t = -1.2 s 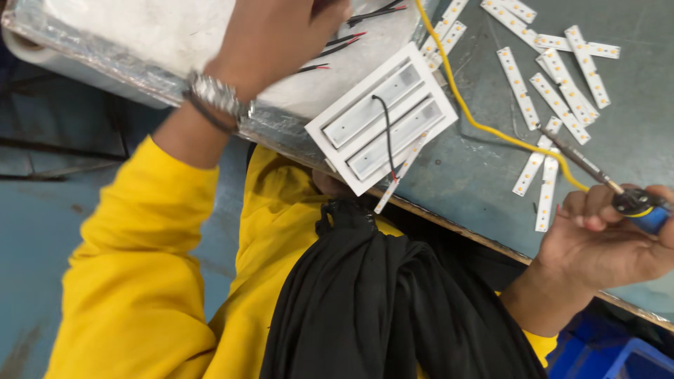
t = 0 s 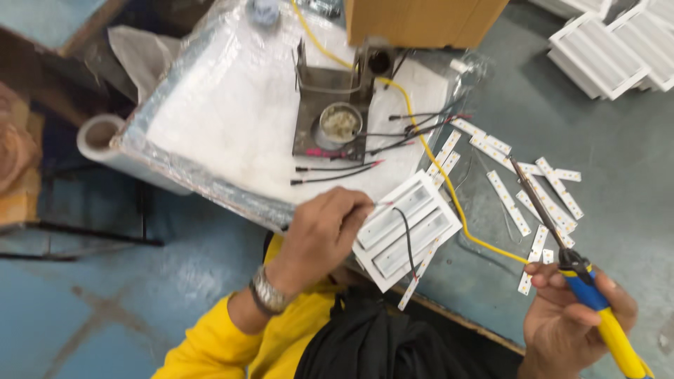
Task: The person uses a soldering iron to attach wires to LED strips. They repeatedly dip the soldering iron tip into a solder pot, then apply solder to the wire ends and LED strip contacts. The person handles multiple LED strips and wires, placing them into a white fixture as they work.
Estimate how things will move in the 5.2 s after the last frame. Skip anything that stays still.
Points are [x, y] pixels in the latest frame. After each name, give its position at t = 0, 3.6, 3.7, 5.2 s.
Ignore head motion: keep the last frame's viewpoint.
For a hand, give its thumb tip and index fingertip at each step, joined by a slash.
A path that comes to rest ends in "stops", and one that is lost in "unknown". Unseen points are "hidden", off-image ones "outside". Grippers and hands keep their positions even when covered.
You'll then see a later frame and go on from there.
yellow and blue soldering iron: [581, 282] [585, 311] stops
right hand: [586, 323]/[595, 291] [519, 284]/[575, 288] [520, 284]/[575, 288] [525, 283]/[585, 288]

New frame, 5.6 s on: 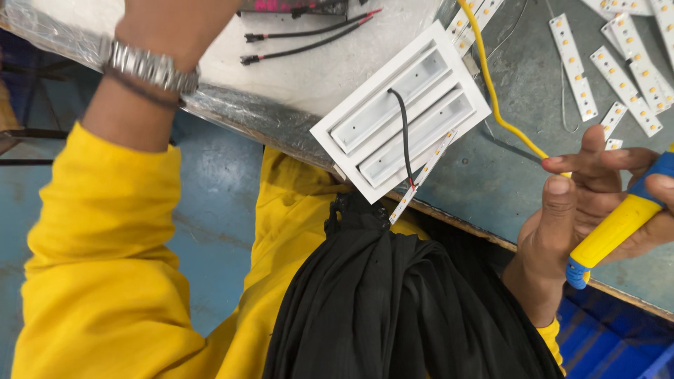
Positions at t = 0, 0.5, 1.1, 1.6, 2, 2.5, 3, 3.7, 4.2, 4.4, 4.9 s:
yellow and blue soldering iron: [634, 213] [631, 206] [639, 236] [632, 246] [628, 246] [625, 247] [625, 247] [631, 248] [638, 247] stops
black connector wire with red tip: hidden [349, 100] [428, 126] [512, 141] [504, 142] [503, 143] [504, 144] [508, 146] stops
right hand: [557, 179]/[645, 186] [623, 251]/[663, 213] outside/[659, 238] outside/[654, 247] outside/[648, 246] [669, 270]/[644, 246] [669, 270]/[644, 246] outside/[648, 249] outside/[656, 250] stops

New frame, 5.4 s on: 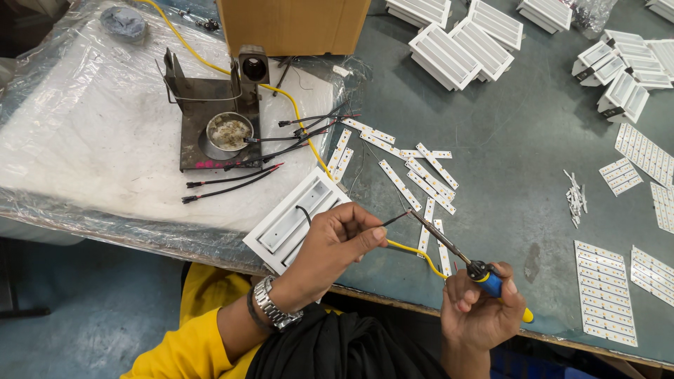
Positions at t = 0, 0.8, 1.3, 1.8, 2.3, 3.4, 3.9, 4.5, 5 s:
yellow and blue soldering iron: [484, 278] [489, 277] [485, 279] [446, 285] [443, 282] [492, 268] [487, 271] stops
black connector wire with red tip: [386, 223] [386, 222] [327, 230] [326, 243] [319, 241] [358, 235] [387, 233] stops
left hand: [380, 232]/[381, 232] [380, 232]/[379, 233] [321, 237]/[323, 239] [315, 244]/[318, 250] [307, 246]/[315, 247] [348, 244]/[348, 245] [378, 243]/[375, 245] stops
right hand: [512, 286]/[492, 275] [517, 286]/[497, 274] [500, 287]/[488, 272] [443, 289]/[443, 277] [439, 289]/[439, 275] [518, 271]/[498, 265] [512, 274]/[494, 269] stops

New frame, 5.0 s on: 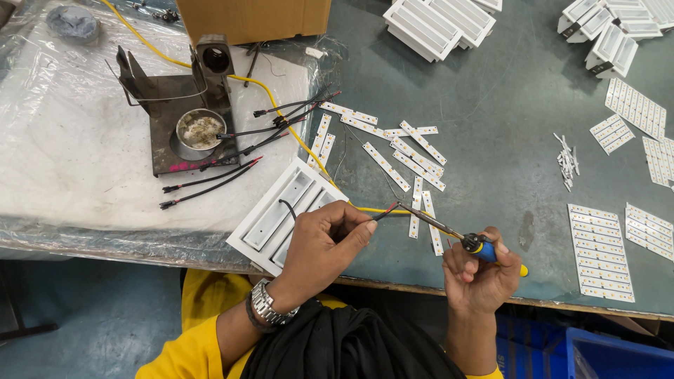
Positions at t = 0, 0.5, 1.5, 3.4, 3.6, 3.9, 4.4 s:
yellow and blue soldering iron: [479, 247] [480, 246] [484, 246] [526, 253] [521, 244] [514, 234] [470, 207]
black connector wire with red tip: [210, 189] [210, 189] [210, 189] [210, 189] [210, 189] [247, 168] [260, 192]
right hand: [503, 248]/[486, 242] [505, 246]/[487, 242] [508, 247]/[489, 242] [556, 260]/[532, 259] [551, 253]/[524, 250] [543, 245]/[515, 236] [474, 239]/[485, 206]

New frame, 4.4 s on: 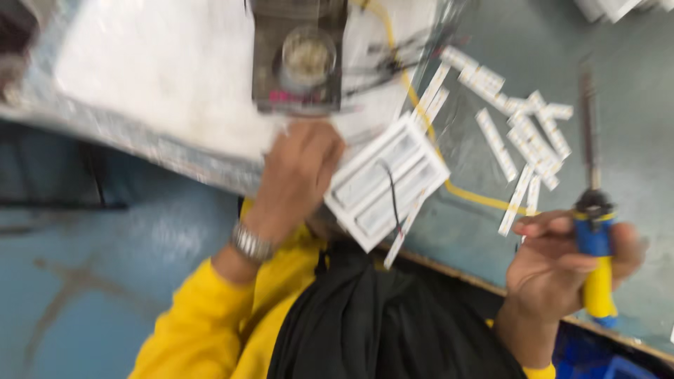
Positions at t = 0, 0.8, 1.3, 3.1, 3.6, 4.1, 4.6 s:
yellow and blue soldering iron: [594, 230] [499, 207] [584, 218] [552, 242] [549, 243] [548, 238] [533, 234]
black connector wire with red tip: [356, 155] [383, 222] [390, 228] hidden hidden hidden [355, 137]
left hand: [340, 149]/[336, 145] [371, 223]/[369, 220] [377, 227]/[377, 227] unknown
right hand: [589, 268]/[612, 232] [420, 234]/[477, 228] [495, 227]/[555, 235] [516, 247]/[540, 239] [512, 245]/[534, 234] [512, 244]/[536, 239] [521, 242]/[518, 229]

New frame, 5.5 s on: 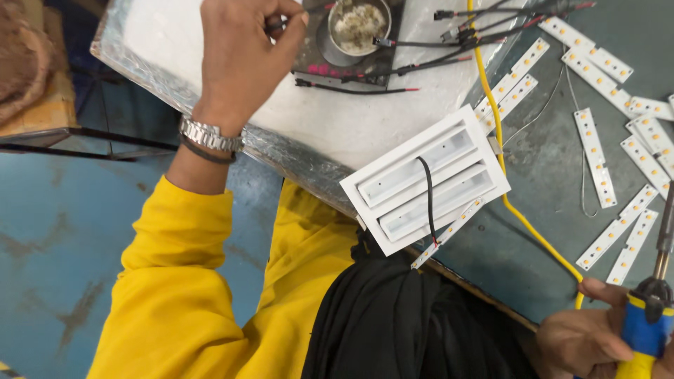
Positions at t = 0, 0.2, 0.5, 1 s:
yellow and blue soldering iron: [648, 321] [649, 324] [652, 327] [662, 329]
black connector wire with red tip: [300, 16] [283, 20] [280, 19] hidden
right hand: [623, 351]/[649, 311] [626, 355]/[649, 311] [627, 355]/[633, 312] [645, 366]/[644, 323]

